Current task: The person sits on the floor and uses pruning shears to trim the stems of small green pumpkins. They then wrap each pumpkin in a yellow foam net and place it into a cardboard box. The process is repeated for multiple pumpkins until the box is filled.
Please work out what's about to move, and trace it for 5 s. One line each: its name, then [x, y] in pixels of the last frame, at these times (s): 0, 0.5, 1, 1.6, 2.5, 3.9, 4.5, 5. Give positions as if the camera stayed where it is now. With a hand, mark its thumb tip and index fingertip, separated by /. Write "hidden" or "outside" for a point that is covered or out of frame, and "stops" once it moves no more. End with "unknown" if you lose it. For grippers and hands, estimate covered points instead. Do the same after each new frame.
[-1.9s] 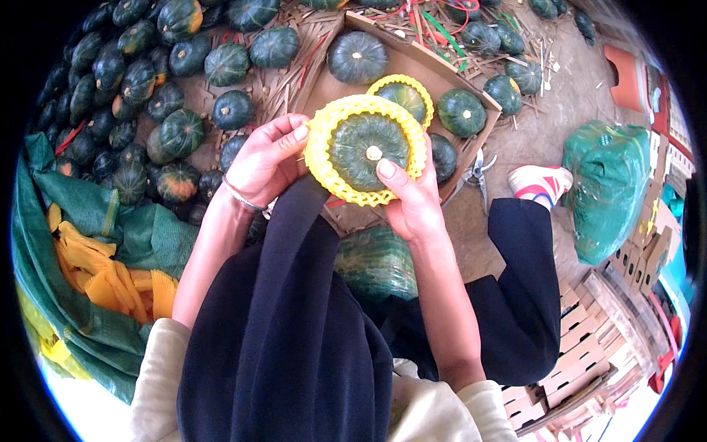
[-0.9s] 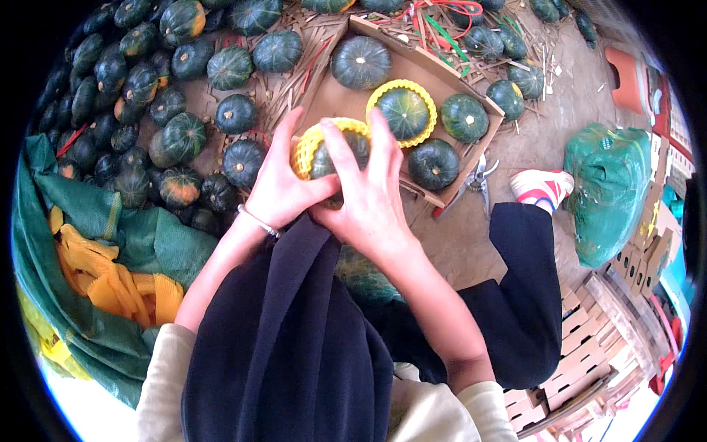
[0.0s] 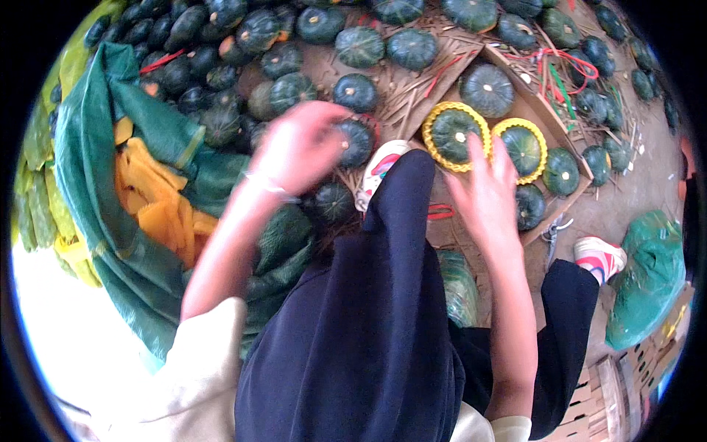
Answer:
green-orange pumpkin in yellow foam net: [519, 150] [519, 150] [519, 150] [519, 150] [519, 150] [519, 150] [519, 150] [509, 117]
large grey-green pumpkin: [486, 91] [486, 91] [486, 91] [486, 91] [466, 166] [521, 105] [497, 97] [480, 63]
yellow foam net: hidden [241, 131] [475, 178] [491, 176] [496, 141] [515, 91] [499, 95] [480, 63]
open cardboard tray box: [503, 144] [503, 144] [503, 144] [503, 144] [503, 144] [508, 140] [508, 153] [498, 117]
left hand: [331, 140]/[337, 114] [223, 147]/[225, 115] [459, 142]/[456, 145] [472, 130]/[495, 111] [443, 87]/[468, 92] [447, 101]/[443, 79] [437, 92]/[431, 86] [413, 63]/[409, 56]
right hand: [459, 179]/[480, 139] [442, 176]/[461, 137] [487, 166]/[499, 160] [487, 199]/[490, 168] [530, 143]/[522, 150] [487, 116]/[533, 87] [457, 108]/[485, 74] [484, 135]/[516, 84]

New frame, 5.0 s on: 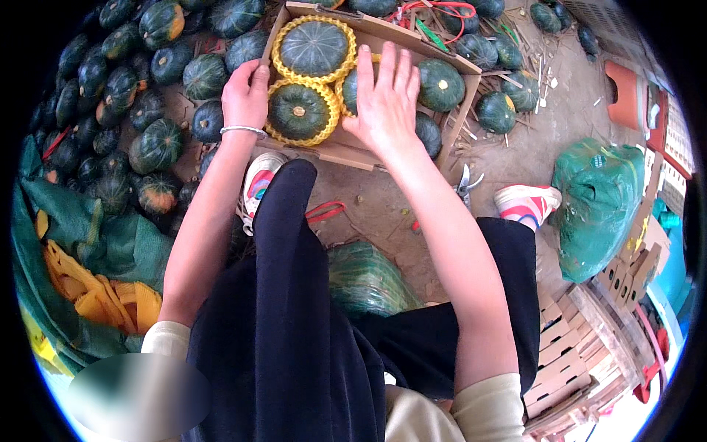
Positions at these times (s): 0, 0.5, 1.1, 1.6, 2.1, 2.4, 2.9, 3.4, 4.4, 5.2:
green-orange pumpkin in yellow foam net: [358, 91] [376, 91] stops
dark green pumpkin: [426, 135] [426, 135] [426, 135] [426, 135] [426, 135] [426, 135] [426, 135] [426, 135] [359, 198] [372, 192]
yellow foam net: hidden hidden hidden [75, 278] [336, 197] [347, 198] [345, 264] [390, 203] [357, 195] [368, 188]
yellow foam net: hidden hidden hidden hidden [335, 254] [369, 244] stops
yellow foam net: hidden hidden hidden hidden [287, 245] [297, 240] [317, 230] [343, 216] stops
right hand: [347, 116]/[366, 52] [283, 130]/[284, 111] [304, 88]/[314, 73] [321, 189]/[323, 161] [368, 154]/[383, 131] [378, 191]/[380, 161] [356, 276]/[356, 239] [413, 217]/[402, 199] [422, 149]/[403, 156] [349, 227]/[406, 151]

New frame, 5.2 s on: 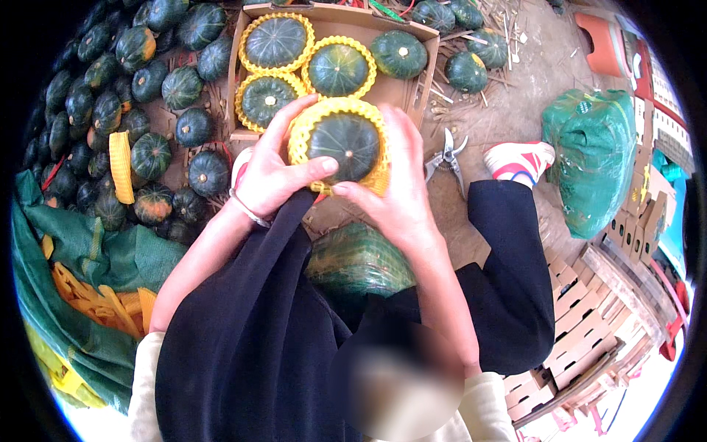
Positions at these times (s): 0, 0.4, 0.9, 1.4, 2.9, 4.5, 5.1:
dark green pumpkin: [342, 147] [371, 141] [377, 106] [386, 107] stops
small green pumpkin: [399, 54] [399, 54] [399, 54] [399, 54] [399, 54] [358, 112] [399, 87]
yellow foam net: [338, 144] [357, 133] [368, 107] [389, 106] stops
yellow foam net: [349, 196] [349, 196] [349, 196] [370, 174] [335, 127] [357, 111] [386, 80]
left hand: [336, 167]/[317, 101] [347, 154]/[344, 84] [342, 93]/[366, 54] [343, 147]/[350, 110] [305, 104]/[317, 77] [342, 128]/[344, 84] [359, 87]/[352, 35]
right hand: [334, 191]/[373, 112] [349, 163]/[386, 102] [360, 127]/[374, 82] [384, 169]/[393, 128] [384, 146]/[389, 130] [377, 144]/[401, 87] [380, 115]/[418, 65]

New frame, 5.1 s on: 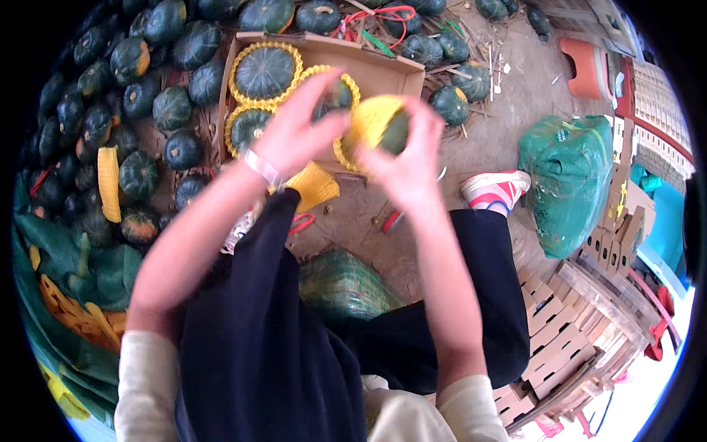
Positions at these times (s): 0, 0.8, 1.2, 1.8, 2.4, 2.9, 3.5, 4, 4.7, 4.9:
small green pumpkin: [383, 129] [385, 88] stops
yellow foam net: [371, 122] [382, 87] stops
yellow foam net: [313, 186] [313, 186] [330, 198] [346, 201] [329, 199] [300, 173] [302, 148] stops
yellow foam net: [108, 185] [108, 185] [108, 185] [108, 185] [108, 185] [108, 185] [108, 185] [107, 161] [342, 181] [313, 178]
left hand: [345, 126]/[341, 71] [311, 195]/[311, 166] [317, 189]/[316, 181] [322, 173]/[337, 142] [303, 132]/[318, 140] [276, 164]/[277, 149] [83, 255]/[79, 247] [119, 171]/[99, 160] [336, 172]/[336, 167] [299, 169]/[317, 130]
right hand: [363, 152]/[401, 103] [382, 114]/[405, 86] [395, 97]/[399, 97] [344, 174]/[358, 146] [348, 188]/[345, 166] [320, 201]/[324, 161] [320, 155]/[324, 134] [362, 197]/[363, 171] [380, 168]/[387, 147] [341, 190]/[335, 147]

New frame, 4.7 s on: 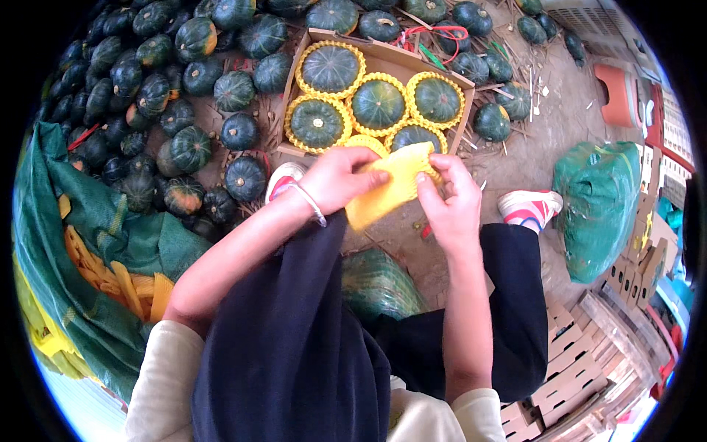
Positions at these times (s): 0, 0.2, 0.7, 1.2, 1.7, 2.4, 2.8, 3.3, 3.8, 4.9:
yellow foam net: [389, 185] [364, 178] [370, 147] [380, 74] [530, 387] stops
open cardboard tray box: [376, 104] [376, 104] [376, 104] [369, 116] [396, 99] [506, 403] [499, 358] [501, 368] [510, 387] [466, 405]
cardboard box with white label: [554, 361] [554, 361] [554, 361] [554, 361] [554, 361] [554, 361] [554, 361] [554, 361] [554, 361] [572, 351]
left hand: [386, 173]/[385, 170] [356, 164]/[372, 133] [338, 135]/[355, 126] [287, 129]/[280, 116] [282, 87]/[284, 62] [550, 413]/[565, 386] [516, 387]/[549, 352] [508, 360]/[531, 335] [571, 404]/[564, 385] [578, 364]/[580, 342]
right hand: [427, 173]/[435, 154] [393, 187]/[389, 149] [375, 150]/[376, 138] [384, 90]/[392, 71] [477, 178]/[490, 167] [456, 438]/[458, 434] [470, 420]/[474, 419] [512, 401]/[512, 398] [448, 432]/[459, 415] [414, 439]/[423, 427]

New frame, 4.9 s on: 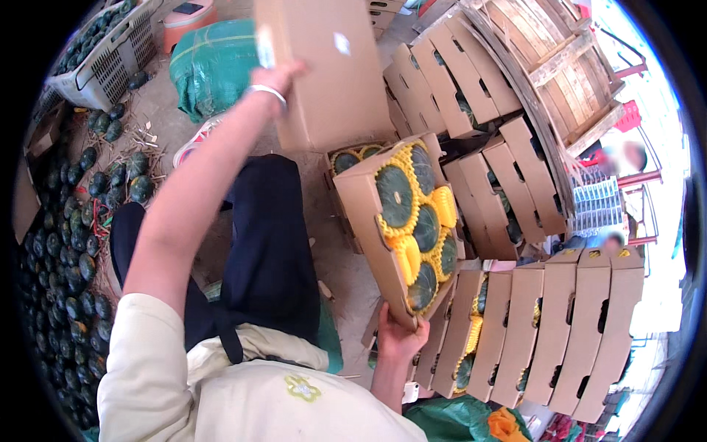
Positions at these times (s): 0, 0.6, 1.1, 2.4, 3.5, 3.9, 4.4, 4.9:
open cardboard tray box: [403, 227] [389, 198] [366, 187] [366, 187] [366, 187] [366, 187] hidden hidden
cardboard box with white label: [326, 69] [50, 203] [149, 50] [221, 31] stops
green plastic-wrapped bundle: [327, 337] [327, 337] [327, 337] [327, 337] [327, 337] [176, 339] [127, 320] [127, 320]
left hand: [306, 64]/[292, 68] [41, 247]/[52, 238] [127, 75]/[140, 79] [222, 402]/[202, 413] outside outside [217, 413]/[220, 409] [96, 316]/[78, 303]
right hand: [421, 318]/[413, 298] [388, 252]/[387, 262] [176, 172]/[165, 137] [214, 172]/[213, 165] [222, 287]/[223, 280] [227, 250]/[230, 242] [203, 254]/[208, 248] [192, 197]/[198, 192]

